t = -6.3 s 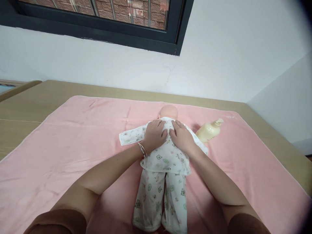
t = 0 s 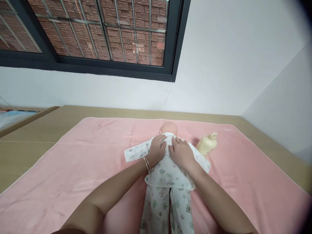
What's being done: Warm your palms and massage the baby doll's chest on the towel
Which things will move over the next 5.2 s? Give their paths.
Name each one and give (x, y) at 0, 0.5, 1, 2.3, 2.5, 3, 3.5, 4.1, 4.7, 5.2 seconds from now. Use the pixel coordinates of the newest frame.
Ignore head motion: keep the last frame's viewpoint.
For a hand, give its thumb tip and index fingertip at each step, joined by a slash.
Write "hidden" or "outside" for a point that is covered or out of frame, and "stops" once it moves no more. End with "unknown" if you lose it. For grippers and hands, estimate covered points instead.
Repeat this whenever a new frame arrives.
left hand: (164, 142)/(168, 138) (166, 142)/(168, 137) (167, 143)/(168, 137) (167, 144)/(168, 139) (167, 144)/(168, 137) (167, 144)/(167, 138) (167, 144)/(167, 139) (167, 144)/(168, 140) (167, 143)/(167, 136) (177, 140)/(178, 137)
right hand: (170, 146)/(172, 138) (170, 143)/(172, 135) (171, 143)/(172, 135) (171, 144)/(173, 138) (171, 144)/(172, 135) (172, 145)/(172, 136) (174, 144)/(174, 138) (174, 145)/(172, 140) (173, 143)/(173, 136) (210, 141)/(205, 140)

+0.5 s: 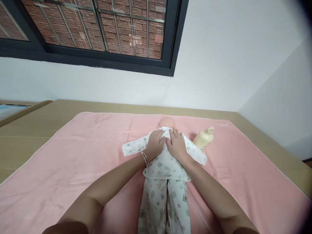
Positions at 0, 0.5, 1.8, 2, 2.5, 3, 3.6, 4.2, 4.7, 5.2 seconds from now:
left hand: (164, 137)/(166, 132) (165, 137)/(166, 132) (165, 138)/(166, 134) (165, 138)/(165, 132) (165, 139)/(165, 132) (165, 139)/(165, 134) (165, 139)/(165, 135) (165, 138)/(164, 131) (174, 135)/(175, 132) unknown
right hand: (167, 138)/(169, 130) (168, 138)/(169, 130) (169, 139)/(171, 133) (168, 139)/(170, 130) (170, 139)/(169, 131) (171, 139)/(171, 132) (172, 139)/(170, 134) (171, 138)/(171, 131) (207, 134)/(202, 134) (208, 134)/(205, 132)

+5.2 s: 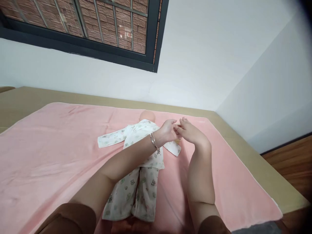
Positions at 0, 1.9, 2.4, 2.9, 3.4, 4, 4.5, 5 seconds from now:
right hand: (179, 126)/(178, 125) (145, 137)/(150, 118) (76, 199)/(92, 143) (92, 180)/(101, 136) (150, 146)/(154, 118) (113, 153)/(122, 121) (143, 129)/(145, 123) (144, 131)/(143, 125)

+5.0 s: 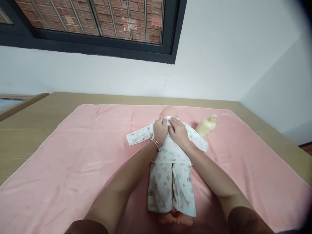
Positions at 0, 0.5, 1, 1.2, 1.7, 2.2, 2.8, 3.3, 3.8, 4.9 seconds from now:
left hand: (164, 120)/(168, 123) (164, 120)/(168, 123) (166, 124)/(169, 122) (167, 125)/(169, 121) stops

